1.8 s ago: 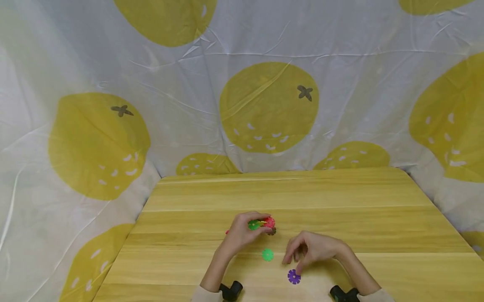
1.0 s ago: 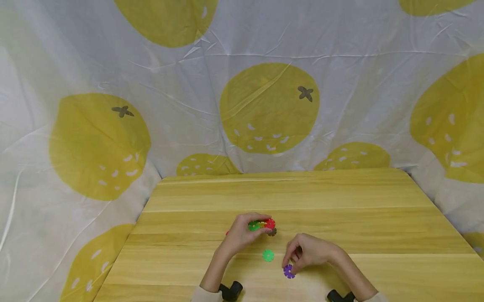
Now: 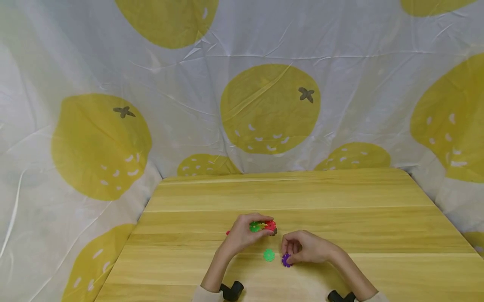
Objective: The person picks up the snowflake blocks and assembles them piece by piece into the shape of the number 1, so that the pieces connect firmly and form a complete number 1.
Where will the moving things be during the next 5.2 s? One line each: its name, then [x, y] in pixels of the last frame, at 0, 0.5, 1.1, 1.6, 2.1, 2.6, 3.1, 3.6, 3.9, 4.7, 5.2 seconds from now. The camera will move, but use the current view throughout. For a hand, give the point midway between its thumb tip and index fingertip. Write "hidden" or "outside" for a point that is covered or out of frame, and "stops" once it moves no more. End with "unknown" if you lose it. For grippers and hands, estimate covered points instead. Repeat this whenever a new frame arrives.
purple snowflake block: [286, 260] [279, 230] [280, 226] [279, 229] [279, 230] [280, 229] [278, 230] [276, 231] [275, 229] [268, 224] [264, 224]
right hand: [280, 259] [276, 231] [277, 225] [275, 229] [275, 230] [275, 229] [274, 229] [273, 229] [273, 227] [271, 232] [265, 253]

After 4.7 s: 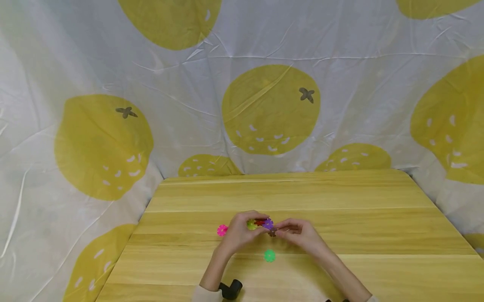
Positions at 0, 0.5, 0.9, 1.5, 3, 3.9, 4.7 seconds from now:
green snowflake block: [270, 256] [269, 255] [269, 260] [269, 267] [276, 231] stops
right hand: [272, 232] [266, 253] [268, 261] [266, 265] [272, 231] [271, 233] [272, 226]

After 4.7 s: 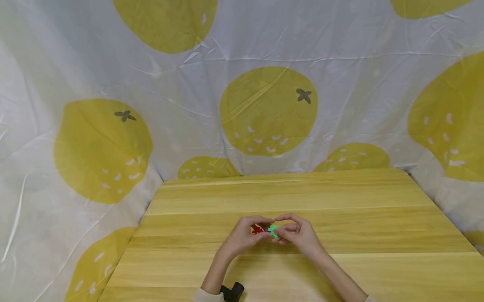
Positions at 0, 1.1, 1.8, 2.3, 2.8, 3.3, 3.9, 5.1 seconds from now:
purple snowflake block: [266, 232] [256, 228] [255, 228] [257, 230] [259, 229] stops
green snowflake block: [273, 230] [263, 229] [263, 229] [265, 232] [267, 230] stops
brown snowflake block: [272, 231] [272, 231] [273, 231] [278, 239] [280, 231] [274, 226] stops
right hand: [271, 226] [273, 231] [265, 235] [273, 242] [276, 233] [270, 228] [271, 227] [273, 224]

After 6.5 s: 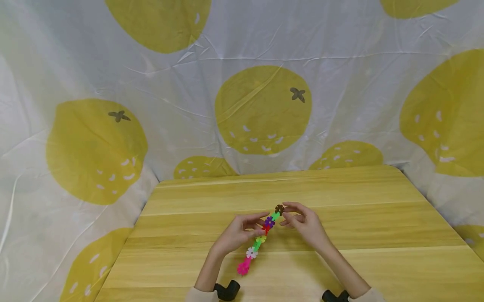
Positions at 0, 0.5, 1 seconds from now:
multicolored snowflake block chain: [259, 242] [269, 239] [274, 243]
right hand: [278, 211] [266, 225] [271, 228]

